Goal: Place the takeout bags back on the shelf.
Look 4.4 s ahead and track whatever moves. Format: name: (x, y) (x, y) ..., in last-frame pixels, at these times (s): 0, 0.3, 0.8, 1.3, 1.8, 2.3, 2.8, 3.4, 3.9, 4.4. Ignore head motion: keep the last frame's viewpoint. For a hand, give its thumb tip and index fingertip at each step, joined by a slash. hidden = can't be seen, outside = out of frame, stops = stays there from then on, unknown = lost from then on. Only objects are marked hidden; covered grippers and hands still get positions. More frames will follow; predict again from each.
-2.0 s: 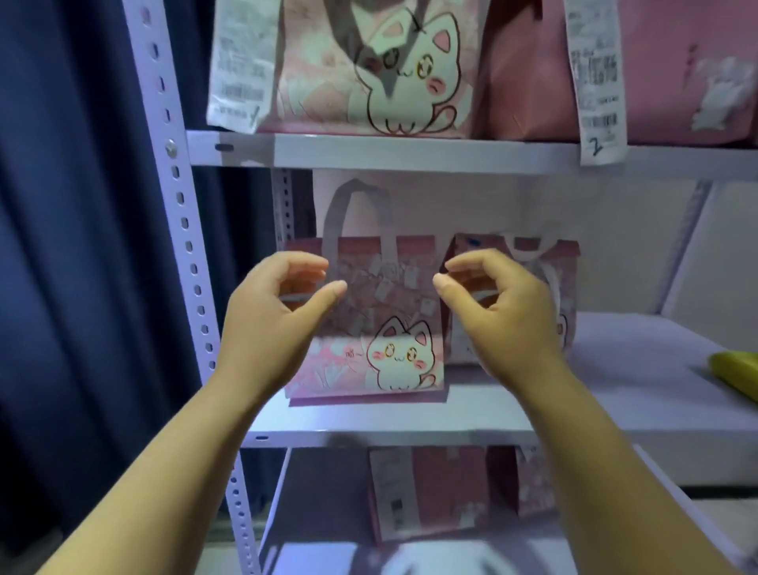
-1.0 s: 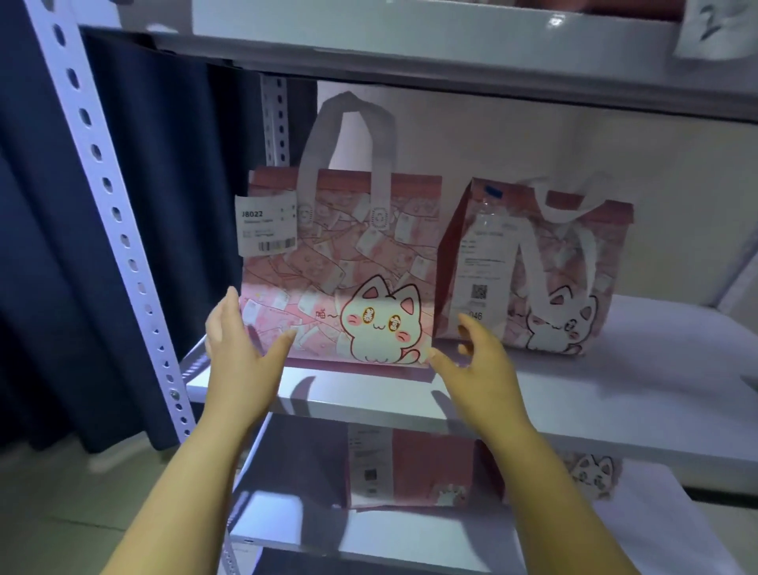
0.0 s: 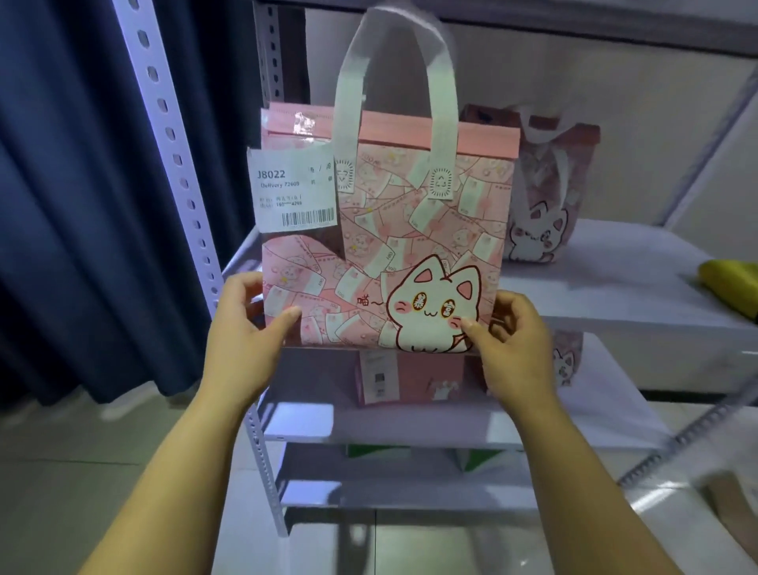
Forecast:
pink cat bag with J8022 label: (385, 231) (432, 311) (556, 540) (480, 565) (474, 563) (405, 536) (353, 522) (321, 495) (328, 494) (336, 493)
green pizza bag marked 14: (377, 452) (377, 452) (377, 452) (377, 452) (377, 452) (377, 452) (377, 452) (377, 452) (384, 425) (402, 428)
left hand: (296, 303)/(279, 279) (321, 384)/(299, 353) outside/(416, 574) outside outside (360, 563)/(359, 558) (318, 549)/(315, 547) (290, 524)/(285, 522) (303, 518)/(297, 517) (311, 517)/(306, 516)
right hand: (459, 318)/(477, 297) (505, 402)/(531, 385) outside/(648, 550) outside/(546, 571) (539, 573)/(530, 567) (453, 543)/(447, 537) (397, 511)/(392, 503) (367, 476)/(364, 471) (402, 442)/(416, 427) (425, 443)/(426, 439)

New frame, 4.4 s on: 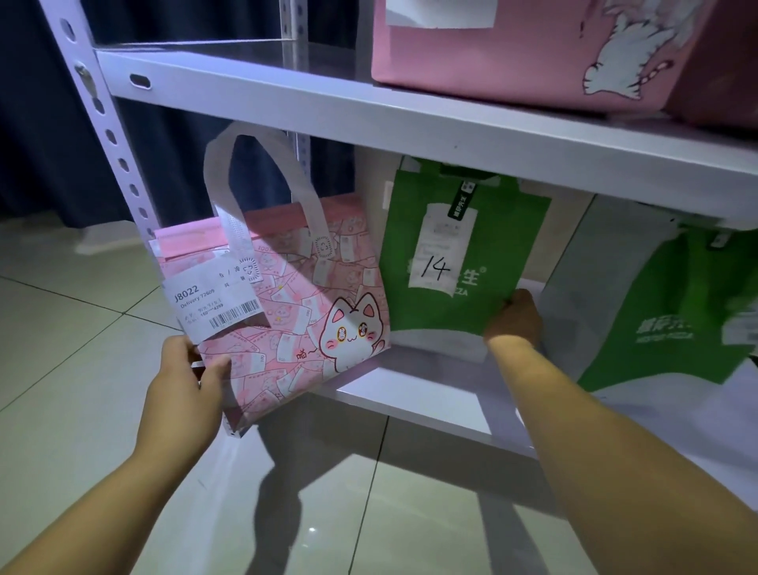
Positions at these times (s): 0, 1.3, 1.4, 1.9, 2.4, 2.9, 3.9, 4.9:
pink cat bag with J8022 label: (282, 306) (337, 291) stops
green pizza bag marked 14: (459, 261) (521, 289) stops
left hand: (223, 350)/(211, 345) (279, 351)/(261, 329) (287, 356)/(272, 338) (340, 159)/(323, 130) unknown
right hand: (501, 309)/(504, 307) (446, 353)/(446, 347) (437, 349)/(433, 346) (436, 180)/(430, 179) unknown

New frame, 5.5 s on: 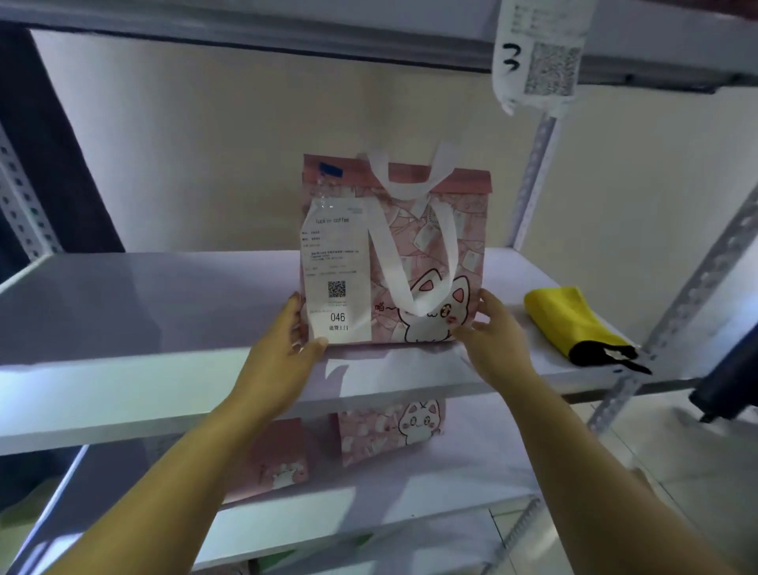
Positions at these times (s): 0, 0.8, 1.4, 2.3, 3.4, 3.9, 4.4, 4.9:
pink cat bag with 046 receipt: (394, 253) (464, 259) (472, 267) stops
pink cat bag with handwritten 329 label: (391, 429) (391, 429) (391, 429) (391, 395) outside outside (157, 358) (226, 282)
left hand: (325, 334)/(312, 285) (414, 352)/(389, 300) (419, 473)/(408, 458) (360, 449)/(342, 429) outside outside (48, 479)/(11, 422) (155, 354)/(137, 310)
right hand: (454, 325)/(458, 295) (523, 338)/(523, 310) (524, 448)/(521, 441) (432, 429)/(433, 413) outside outside (309, 412)/(315, 361) (312, 358)/(345, 312)

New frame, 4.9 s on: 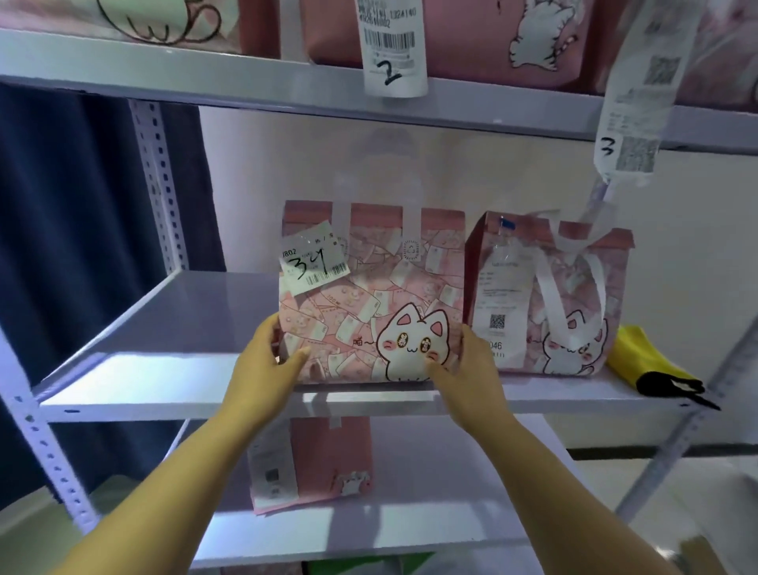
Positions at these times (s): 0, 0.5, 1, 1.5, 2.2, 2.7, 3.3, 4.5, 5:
pink cat bag with handwritten 329 label: (372, 294) (375, 286) (388, 288) stops
green pizza bag marked 14: (353, 567) (353, 567) (353, 567) (353, 567) (353, 567) (353, 567) (349, 558) outside outside
left hand: (309, 347)/(296, 313) (307, 345)/(293, 306) (300, 448)/(294, 423) outside outside outside/(314, 574) outside/(312, 573) outside outside
right hand: (423, 361)/(445, 327) (425, 360)/(444, 329) (451, 431)/(445, 420) outside outside outside/(386, 570) (376, 559)/(378, 542) outside outside

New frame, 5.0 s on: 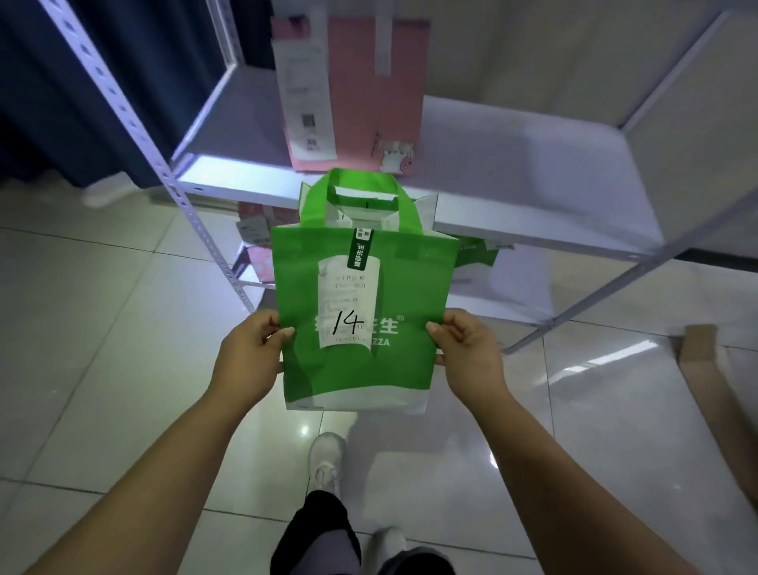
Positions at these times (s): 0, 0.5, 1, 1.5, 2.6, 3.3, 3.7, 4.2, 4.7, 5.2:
green pizza bag marked 14: (361, 317) (122, 123) hidden hidden outside outside outside stops
left hand: (284, 330)/(295, 328) (27, 190)/(47, 184) unknown
right hand: (430, 328)/(420, 322) (394, 190)/(356, 126) unknown

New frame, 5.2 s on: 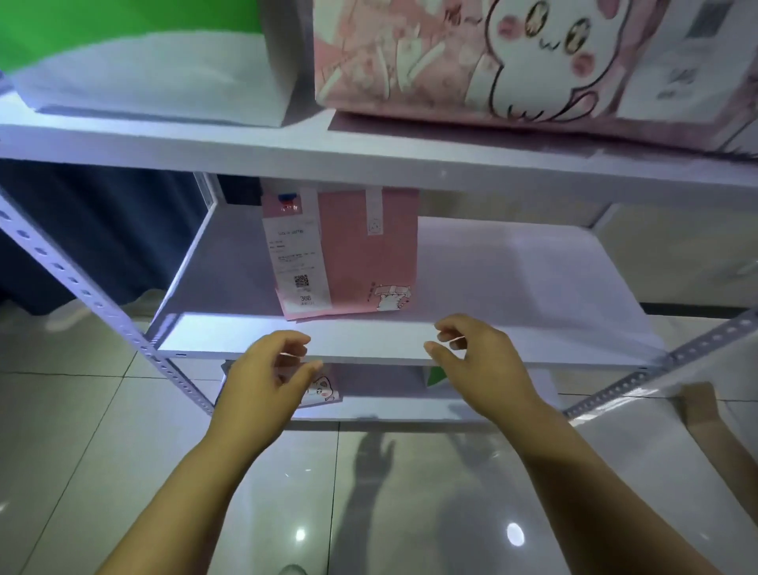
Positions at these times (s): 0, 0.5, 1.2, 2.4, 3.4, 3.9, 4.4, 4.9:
pink cat bag with J8022 label: (310, 385) (310, 385) (310, 385) (310, 385) (304, 345) (298, 330) stops
plain pink bag with 366 receipt: (343, 253) (343, 253) (307, 273) (333, 332) (333, 332) (333, 332) hidden hidden
left hand: (318, 362)/(312, 341) (311, 316)/(279, 284) (272, 315)/(238, 285) (276, 403)/(270, 394) (281, 398)/(257, 385) (289, 404)/(272, 391) (374, 402)/(372, 391) (424, 395)/(419, 377)
right hand: (427, 340)/(433, 326) (394, 311)/(425, 278) (355, 321)/(368, 296) (333, 403)/(334, 390) (332, 415)/(339, 389) (340, 411)/(350, 387) (412, 410)/(418, 401) (477, 398)/(490, 389)

